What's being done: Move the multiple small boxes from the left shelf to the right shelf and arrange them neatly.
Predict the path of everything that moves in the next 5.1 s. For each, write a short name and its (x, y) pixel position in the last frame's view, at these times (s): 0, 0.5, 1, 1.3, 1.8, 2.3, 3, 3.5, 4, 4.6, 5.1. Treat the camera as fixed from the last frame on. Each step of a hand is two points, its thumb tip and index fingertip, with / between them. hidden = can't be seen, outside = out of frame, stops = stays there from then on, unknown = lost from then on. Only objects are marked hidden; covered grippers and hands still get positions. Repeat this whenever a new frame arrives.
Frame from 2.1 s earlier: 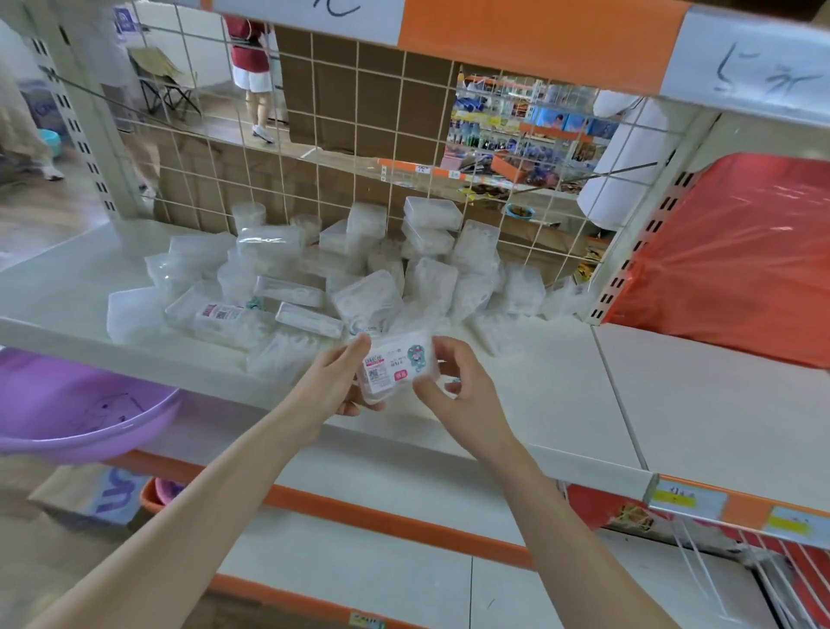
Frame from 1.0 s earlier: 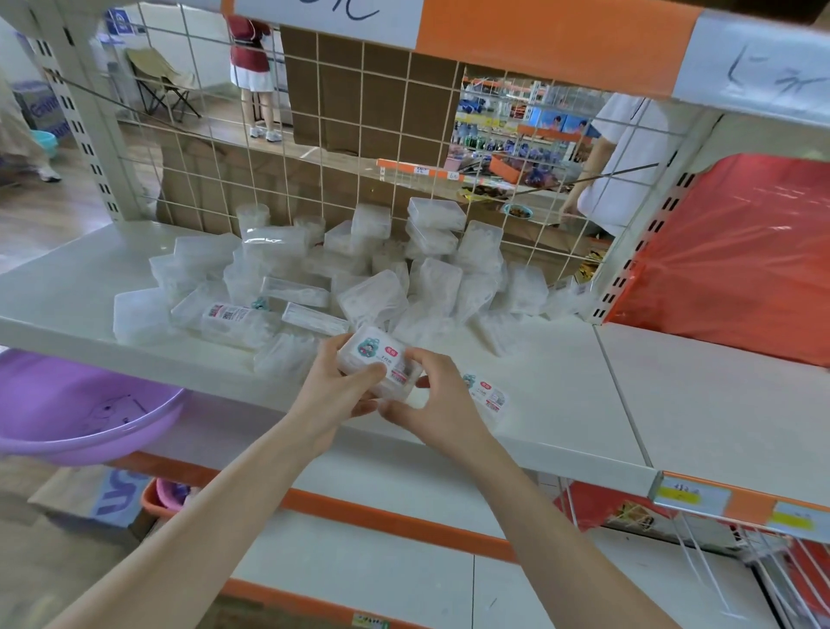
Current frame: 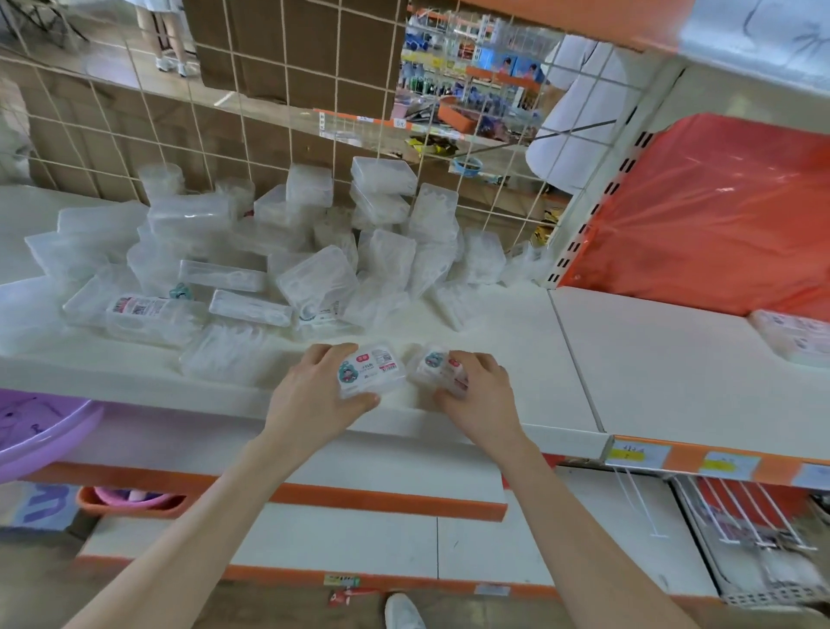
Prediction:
small clear plastic box with label: (370, 371) (497, 391) (744, 476) (783, 458) (784, 398) (776, 387) (783, 380) (789, 377) (792, 375) stops
small clear plastic box with label: (440, 370) (623, 426) outside outside outside outside outside outside outside outside outside
left hand: (375, 390)/(353, 336) (523, 418)/(499, 358) (808, 524)/(774, 452) outside/(812, 432) (825, 415)/(810, 370) (821, 399)/(805, 362) outside outside outside outside (814, 406)/(746, 394)
right hand: (440, 390)/(448, 350) (598, 440)/(605, 402) outside outside outside outside outside outside outside outside (791, 393)/(763, 366)

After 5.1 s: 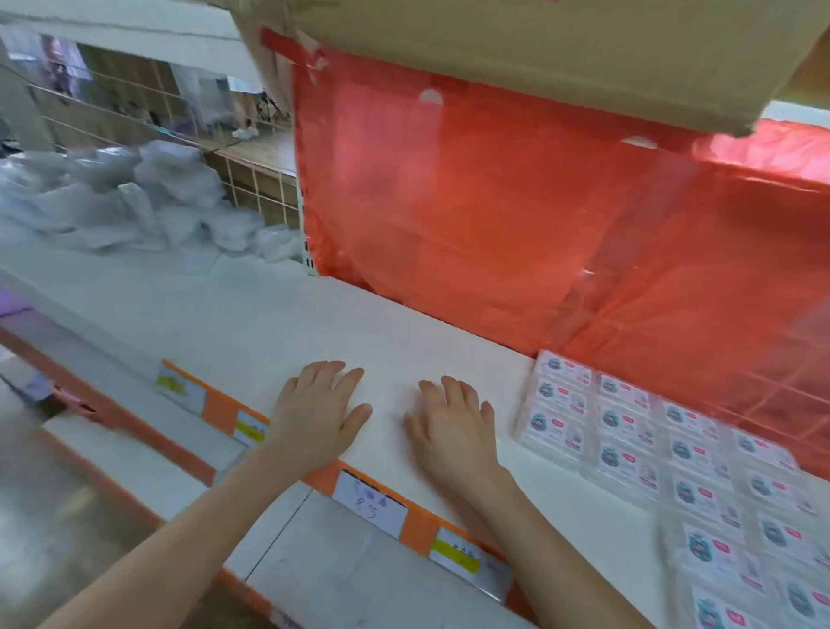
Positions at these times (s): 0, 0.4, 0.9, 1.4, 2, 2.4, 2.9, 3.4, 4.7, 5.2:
small clear plastic box with label: (195, 257) (195, 257) (195, 257) (195, 257) (159, 251) (122, 250) (119, 240) (115, 251) (142, 266) (142, 268)
small clear plastic box with label: hidden hidden (115, 231) (115, 231) (115, 231) (115, 231) (115, 231) (115, 231) (90, 225) (65, 221)
left hand: (370, 404)/(353, 387) (133, 360)/(129, 325) (37, 322)/(40, 295) (112, 261)/(117, 243) (106, 248)/(124, 228) (98, 257)/(119, 216) (94, 258)/(116, 216) (82, 269)/(119, 215) (92, 228)/(104, 225) (73, 209)/(85, 230)
right hand: (410, 406)/(421, 378) (182, 358)/(205, 333) (85, 317)/(114, 301) (163, 258)/(191, 251) (139, 257)/(168, 257) (141, 243)/(118, 246) (116, 244)/(110, 238) (121, 252)/(127, 247) (132, 266)/(154, 254) (74, 230)/(103, 202)

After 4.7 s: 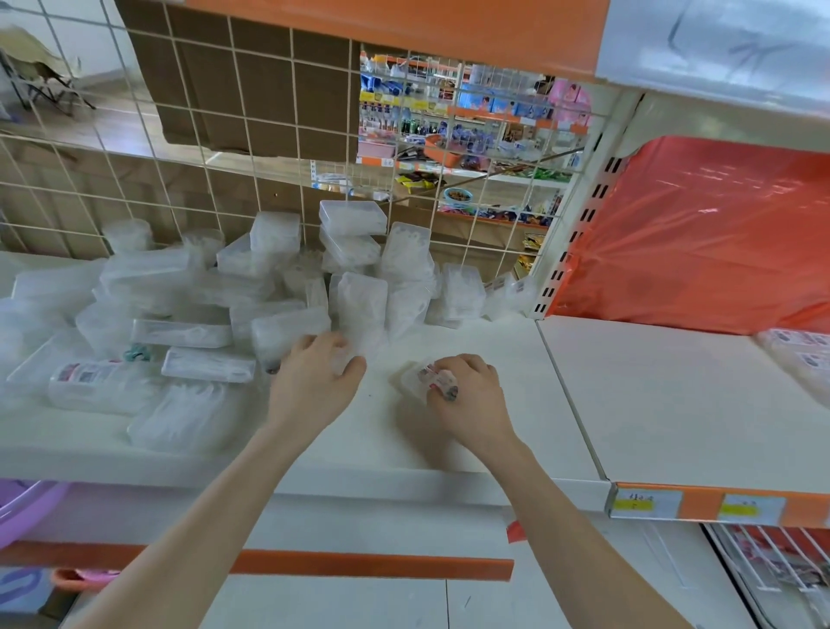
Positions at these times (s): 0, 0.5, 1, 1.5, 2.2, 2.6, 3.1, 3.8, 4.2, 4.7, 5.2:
small clear plastic box with label: (429, 381) (431, 383) (433, 386) (435, 388) (447, 383) (431, 366) (406, 390) (478, 409) (587, 424) outside outside
small clear plastic box with label: (348, 353) (379, 364) (399, 375) (367, 399) (375, 401) (343, 400) (359, 400) (379, 401) (494, 407) (789, 511) outside
left hand: (356, 356)/(345, 345) (342, 341)/(372, 364) (400, 412)/(376, 332) (365, 419)/(347, 359) (379, 423)/(356, 362) (427, 408)/(413, 372) (381, 378)/(390, 368) (376, 420)/(363, 372) (489, 427)/(474, 376) (782, 537)/(752, 470) outside/(826, 424)
right hand: (437, 387)/(434, 360) (396, 372)/(407, 319) (408, 368)/(419, 336) (456, 382)/(459, 356) (444, 405)/(453, 367) (410, 372)/(434, 349) (407, 429)/(415, 347) (469, 431)/(484, 383) (576, 448)/(590, 398) outside outside

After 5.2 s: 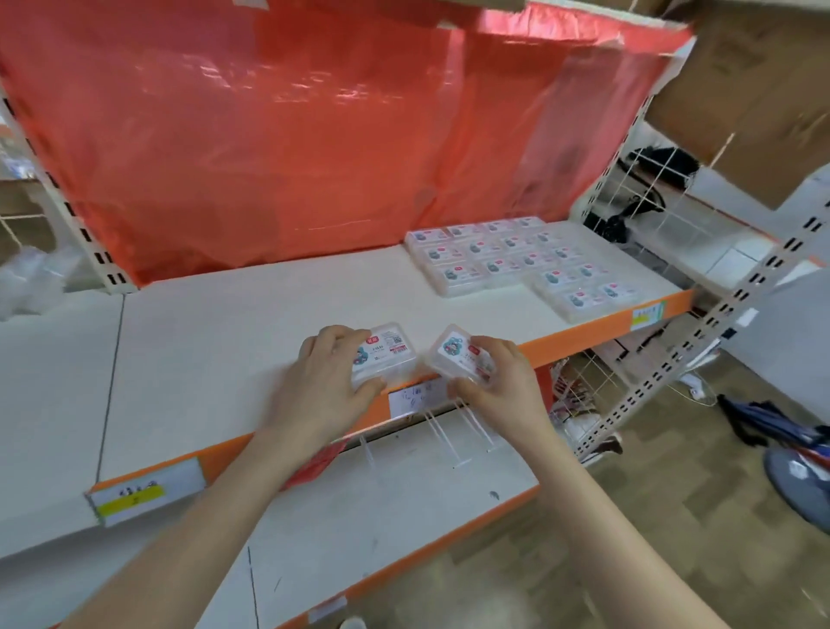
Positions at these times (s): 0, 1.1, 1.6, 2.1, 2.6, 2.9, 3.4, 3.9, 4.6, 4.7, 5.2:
small clear plastic box with label: (462, 358) (519, 307) (533, 295) (530, 291) (532, 290) (531, 288) (529, 289) (531, 287) hidden hidden hidden
small clear plastic box with label: (381, 354) (458, 325) (460, 321) (462, 317) (472, 307) (475, 304) (472, 303) (469, 304) (469, 304) hidden hidden
left hand: (377, 374)/(366, 326) (458, 343)/(454, 312) (494, 340)/(472, 313) (495, 337)/(475, 306) (503, 327)/(484, 296) (509, 326)/(489, 295) (510, 324)/(490, 293) (467, 311)/(430, 289) (49, 514)/outside outside outside
right hand: (457, 383)/(467, 340) (534, 336)/(515, 313) (518, 320)/(511, 294) (519, 316)/(511, 289) (520, 314)/(514, 288) (520, 314)/(515, 288) (520, 321)/(519, 298) (486, 311)/(476, 280) (128, 456)/(115, 411) (42, 501)/(32, 450) outside

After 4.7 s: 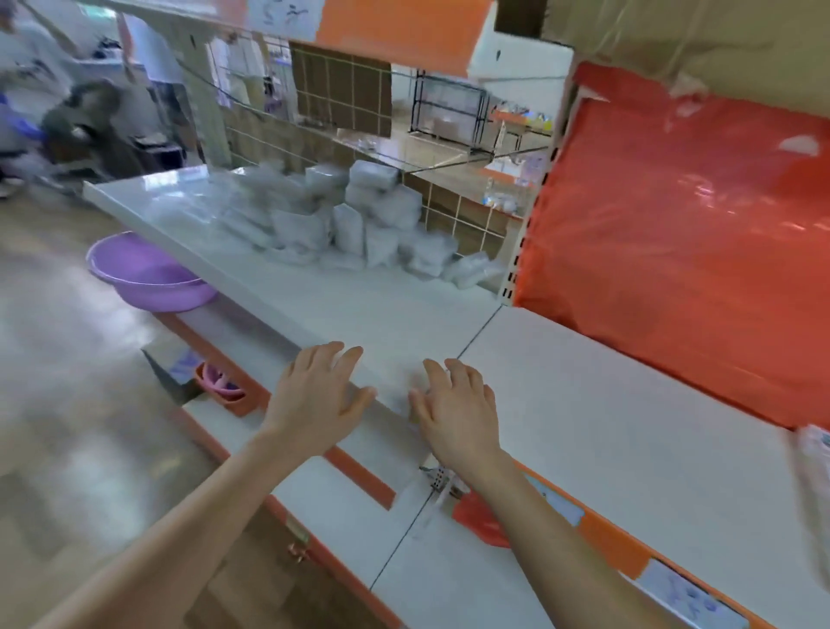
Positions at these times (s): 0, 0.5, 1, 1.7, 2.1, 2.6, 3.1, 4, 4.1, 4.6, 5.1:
small clear plastic box with label: (302, 230) (302, 230) (302, 230) (291, 218) (298, 214) (323, 212) (305, 238) (372, 298) (370, 294) (364, 281) hidden
small clear plastic box with label: (348, 230) (348, 230) (348, 230) (348, 230) (348, 230) (348, 230) (348, 230) (348, 230) (348, 230) (348, 228) (313, 235)
left hand: (373, 381)/(358, 343) (263, 335)/(254, 309) (266, 256)/(261, 235) (272, 207)/(281, 205) (281, 228)/(296, 196) (305, 210)/(315, 200) (310, 233)/(315, 231) (330, 263)/(345, 247) (335, 252)/(348, 232) (336, 232)/(349, 219) (284, 219)/(291, 217)
right hand: (414, 387)/(426, 359) (297, 324)/(309, 308) (300, 233)/(311, 211) (312, 237)/(307, 214) (298, 225)/(314, 210) (307, 224)/(330, 203) (306, 259)/(323, 211) (365, 306)/(394, 292) (364, 299)/(393, 286) (355, 268)/(373, 257) (305, 255)/(327, 221)

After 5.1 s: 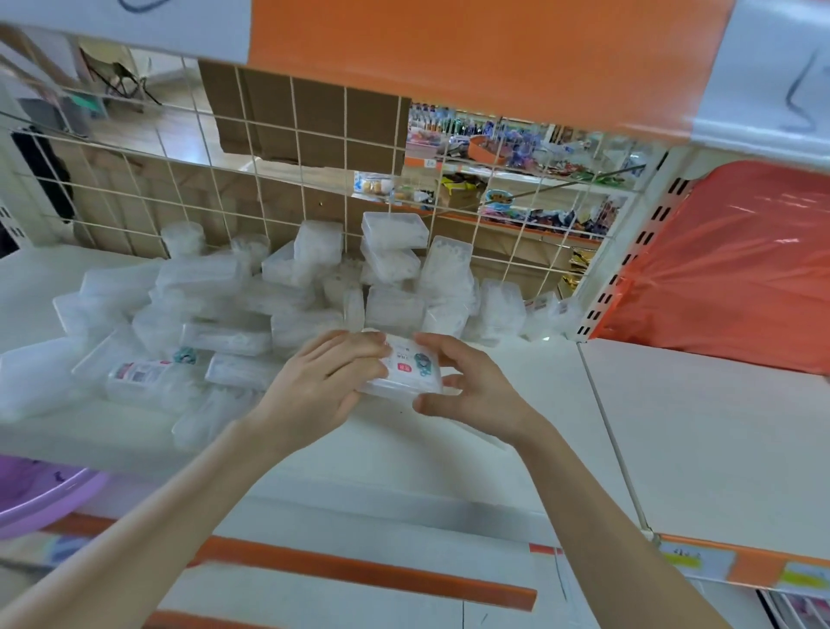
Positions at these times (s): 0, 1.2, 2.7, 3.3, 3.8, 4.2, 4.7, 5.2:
small clear plastic box with label: hidden hidden (644, 536) outside outside outside outside outside
small clear plastic box with label: (403, 366) (397, 380) (542, 510) outside outside outside outside outside
left hand: (361, 363)/(383, 359) (388, 390)/(390, 344) (525, 532)/(518, 452) outside outside outside outside outside
right hand: (407, 402)/(408, 335) (421, 364)/(423, 349) (638, 571)/(649, 511) outside outside outside outside outside

